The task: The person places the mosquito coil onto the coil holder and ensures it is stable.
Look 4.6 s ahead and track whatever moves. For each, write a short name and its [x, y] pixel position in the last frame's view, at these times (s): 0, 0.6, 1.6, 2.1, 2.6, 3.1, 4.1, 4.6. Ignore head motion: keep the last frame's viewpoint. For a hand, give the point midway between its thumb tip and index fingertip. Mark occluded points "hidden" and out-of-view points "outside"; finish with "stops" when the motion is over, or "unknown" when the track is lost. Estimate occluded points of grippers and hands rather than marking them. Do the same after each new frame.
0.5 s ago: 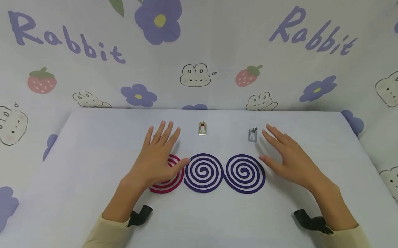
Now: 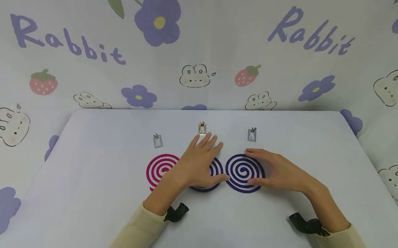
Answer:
purple mosquito coil: [244, 173] [244, 173] [244, 173] [244, 173] [245, 170] [247, 167] [249, 150] [251, 135]
right hand: [245, 163] [247, 168] [248, 167] [248, 166] [249, 165] [250, 165] [253, 149] [255, 135]

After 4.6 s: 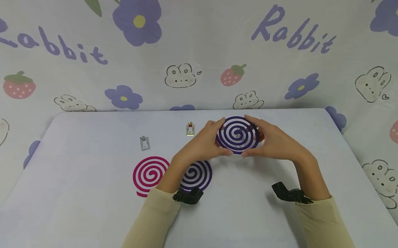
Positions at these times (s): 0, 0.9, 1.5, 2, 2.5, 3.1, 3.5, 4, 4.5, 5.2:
purple mosquito coil: [238, 134] [247, 121] [246, 124] [247, 126] stops
left hand: [229, 134] [237, 116] [236, 118] stops
right hand: [242, 135] [250, 112] [249, 115] [249, 117] stops

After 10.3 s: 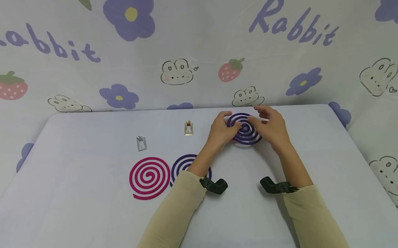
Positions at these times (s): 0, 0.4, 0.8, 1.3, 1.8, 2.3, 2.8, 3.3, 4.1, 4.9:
left hand: [235, 118] [232, 122] [220, 135] [194, 157] [188, 170] stops
right hand: [251, 114] [246, 111] [230, 117] [206, 146] [201, 164] stops

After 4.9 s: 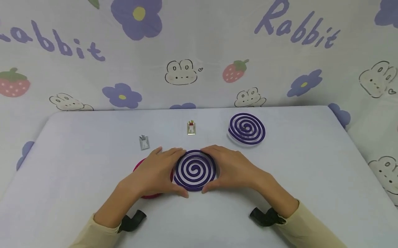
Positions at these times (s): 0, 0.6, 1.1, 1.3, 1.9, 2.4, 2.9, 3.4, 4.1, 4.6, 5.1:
purple mosquito coil: [195, 169] [193, 155] [190, 136] [191, 128] [189, 114] [191, 115] [193, 118] [193, 118] stops
left hand: [192, 168] [189, 154] [187, 135] [188, 128] [186, 113] [185, 109] [189, 112] stops
right hand: [205, 165] [203, 151] [199, 133] [198, 121] [199, 108] [199, 108] [199, 109] [200, 111] stops

